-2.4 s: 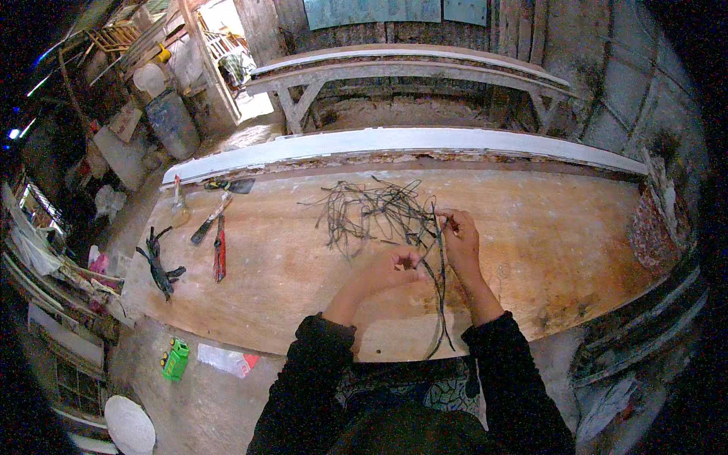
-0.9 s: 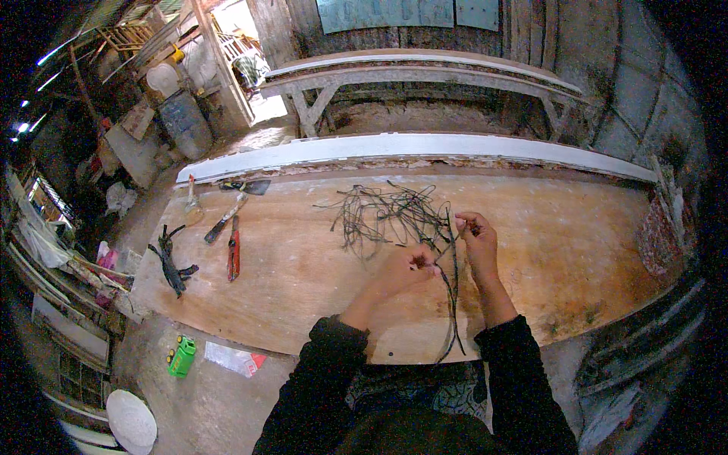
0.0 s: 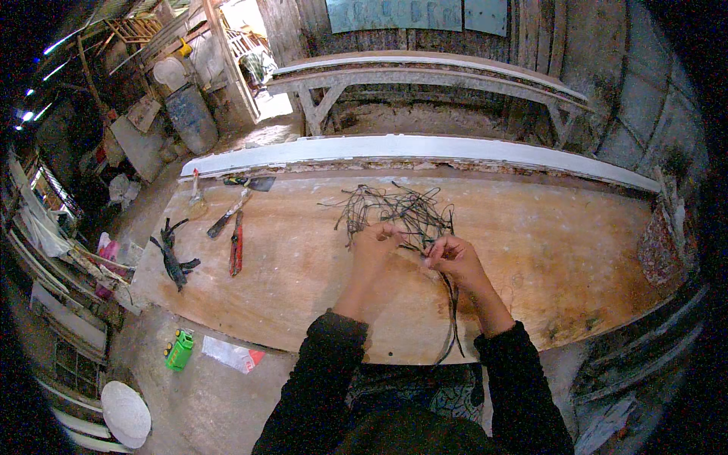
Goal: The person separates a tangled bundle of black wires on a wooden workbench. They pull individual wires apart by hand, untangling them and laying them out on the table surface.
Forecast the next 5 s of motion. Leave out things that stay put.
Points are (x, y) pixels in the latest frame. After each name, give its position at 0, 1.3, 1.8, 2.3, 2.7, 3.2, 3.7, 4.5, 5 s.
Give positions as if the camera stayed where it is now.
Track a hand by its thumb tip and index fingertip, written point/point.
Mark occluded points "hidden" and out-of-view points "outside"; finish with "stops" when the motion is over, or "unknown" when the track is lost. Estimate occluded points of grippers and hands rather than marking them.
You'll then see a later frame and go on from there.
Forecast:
thin black wire strand: (414, 243) (405, 260) (455, 252) (448, 240) (414, 231) (400, 246) (445, 248) (414, 232) (395, 254)
left hand: (401, 236)/(400, 236) (400, 235)/(397, 235) (447, 285)/(447, 284) (434, 259)/(432, 257) (391, 223)/(390, 224) (386, 221)/(386, 225) (433, 261)/(430, 261) (393, 225)/(393, 226) (377, 224)/(376, 227)
right hand: (429, 261)/(432, 255) (411, 288)/(413, 283) (456, 227)/(455, 223) (459, 223)/(463, 221) (439, 238)/(445, 237) (420, 266)/(417, 264) (454, 230)/(456, 226) (442, 237)/(446, 238) (407, 277)/(417, 275)

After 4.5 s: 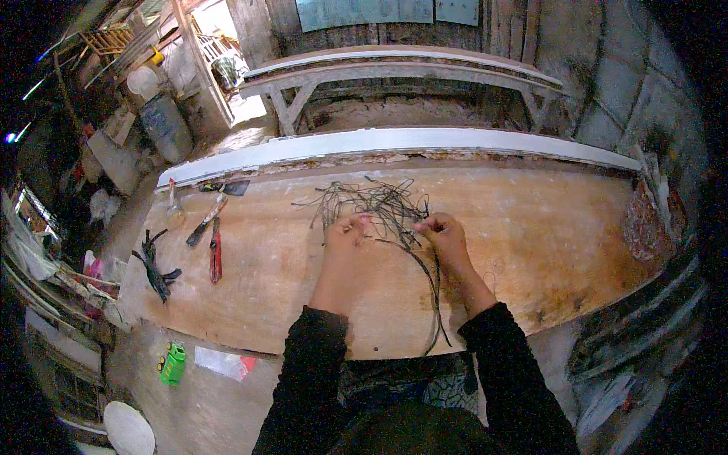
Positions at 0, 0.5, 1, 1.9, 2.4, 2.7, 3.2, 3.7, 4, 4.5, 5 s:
thin black wire strand: (392, 225) (375, 248) hidden hidden hidden hidden hidden hidden hidden hidden hidden
long flat black wire: (433, 292) (433, 292) (429, 289) (399, 233) (381, 214) (411, 203) (426, 179) (397, 204) (399, 207) stops
left hand: (370, 220)/(370, 221) (355, 220)/(354, 223) (337, 212)/(332, 206) (371, 229)/(375, 217) (330, 212)/(333, 202) (354, 224)/(357, 213) (391, 236)/(387, 232) (399, 236)/(398, 237) (400, 239)/(400, 239) (400, 239)/(404, 242) (405, 239)/(405, 245)
right hand: (421, 229)/(425, 229) (388, 271)/(397, 268) (413, 248)/(426, 245) (412, 234)/(415, 242) (445, 210)/(436, 221) (475, 200)/(464, 192) (445, 215)/(443, 210) (408, 242)/(412, 242) stops

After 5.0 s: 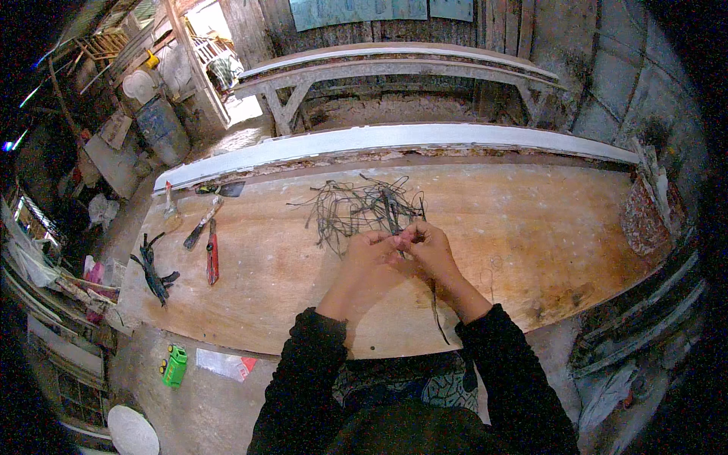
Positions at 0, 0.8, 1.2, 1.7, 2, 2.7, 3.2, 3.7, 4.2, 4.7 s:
long flat black wire: (390, 209) (367, 216) (378, 220) (377, 221) (379, 221) (369, 216) (371, 216) (403, 198) (415, 199) (413, 199)
left hand: (398, 237)/(398, 243) (385, 231)/(389, 238) (385, 228)/(388, 232) (387, 229)/(387, 231) (388, 232)/(388, 232) (385, 230)/(382, 230) (388, 234)/(387, 232) (397, 226)/(396, 225) stops
right hand: (399, 243)/(405, 241) (397, 255)/(388, 243) (402, 235)/(400, 231) (395, 241)/(396, 246) (398, 243)/(400, 245) (396, 249)/(394, 245) (400, 242)/(402, 242) (409, 228)/(414, 227) stops

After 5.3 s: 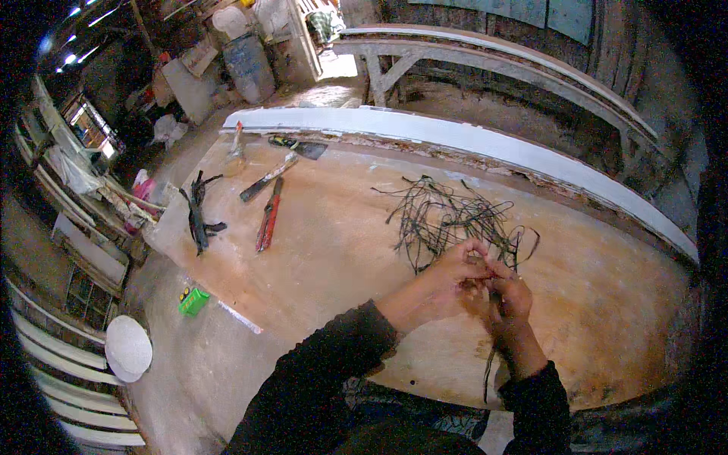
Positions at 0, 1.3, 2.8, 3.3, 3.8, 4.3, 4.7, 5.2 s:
long flat black wire: (521, 247) (485, 272) (484, 270) (488, 265) (492, 261) (486, 265) (493, 272) (492, 273)
left hand: (490, 266)/(487, 255) (490, 280)/(491, 271) (479, 265)/(477, 248) (480, 265)/(482, 258) (490, 272)/(490, 267) (486, 271)/(485, 266) (488, 271)/(484, 270) (492, 278)/(492, 271)
right hand: (478, 287)/(489, 278) (500, 265)/(500, 266) (488, 269)/(487, 266) (495, 267)/(494, 265) (493, 271)/(496, 268) (490, 270)/(489, 266) (503, 274)/(506, 267) (499, 271)/(509, 265)

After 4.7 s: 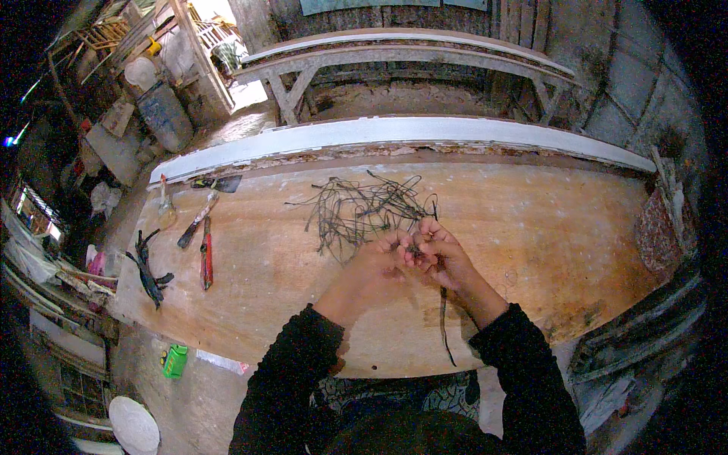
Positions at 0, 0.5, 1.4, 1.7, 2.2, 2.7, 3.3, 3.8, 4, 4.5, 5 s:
long flat black wire: (412, 245) (412, 246) (406, 252) (414, 229) (417, 226) (392, 230) (423, 244) (375, 231) (372, 241) (412, 241) (411, 223)
left hand: (405, 245)/(403, 246) (413, 251)/(412, 244) (405, 249)/(399, 240) (398, 240)/(396, 227) (394, 241)/(392, 231) (372, 227)/(366, 229) (407, 276)/(401, 272) (359, 215)/(356, 216) (356, 216)/(354, 217) (403, 254)/(401, 253) (389, 238)/(385, 236)
right hand: (420, 243)/(423, 236) (417, 242)/(427, 234) (414, 246)/(422, 237) (419, 231)/(420, 217) (420, 232)/(418, 225) (426, 232)/(420, 226) (431, 219)/(430, 209) (403, 257)/(403, 251) (397, 271)/(389, 267) (419, 236)/(422, 228) (433, 219)/(433, 214)

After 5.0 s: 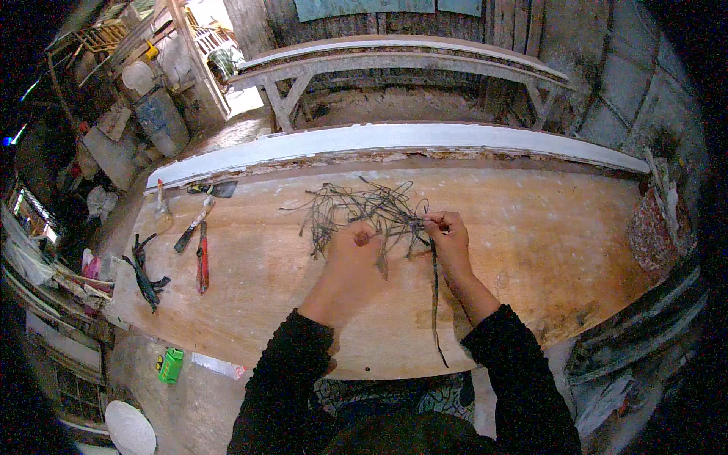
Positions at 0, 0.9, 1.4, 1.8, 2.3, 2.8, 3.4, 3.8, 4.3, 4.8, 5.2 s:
long flat black wire: (404, 227) (395, 235) (408, 227) (363, 245) (385, 240) (407, 231) (368, 247) (408, 250) (427, 253) (377, 235) (376, 251)
left hand: (383, 242)/(379, 241) (381, 243)/(378, 238) (386, 246)/(381, 243) (355, 222)/(352, 222) (379, 237)/(379, 235) (389, 251)/(379, 251) (361, 226)/(358, 226) (396, 267)/(394, 263) (427, 287)/(416, 283) (353, 223)/(350, 221) (363, 227)/(362, 225)
right hand: (426, 223)/(425, 219) (404, 244)/(413, 241) (427, 223)/(428, 218) (380, 280)/(371, 276) (400, 253)/(405, 253) (424, 225)/(426, 221) (381, 283)/(376, 275) (413, 240)/(417, 238) (425, 224)/(424, 218) (399, 252)/(401, 248) (386, 284)/(384, 280)

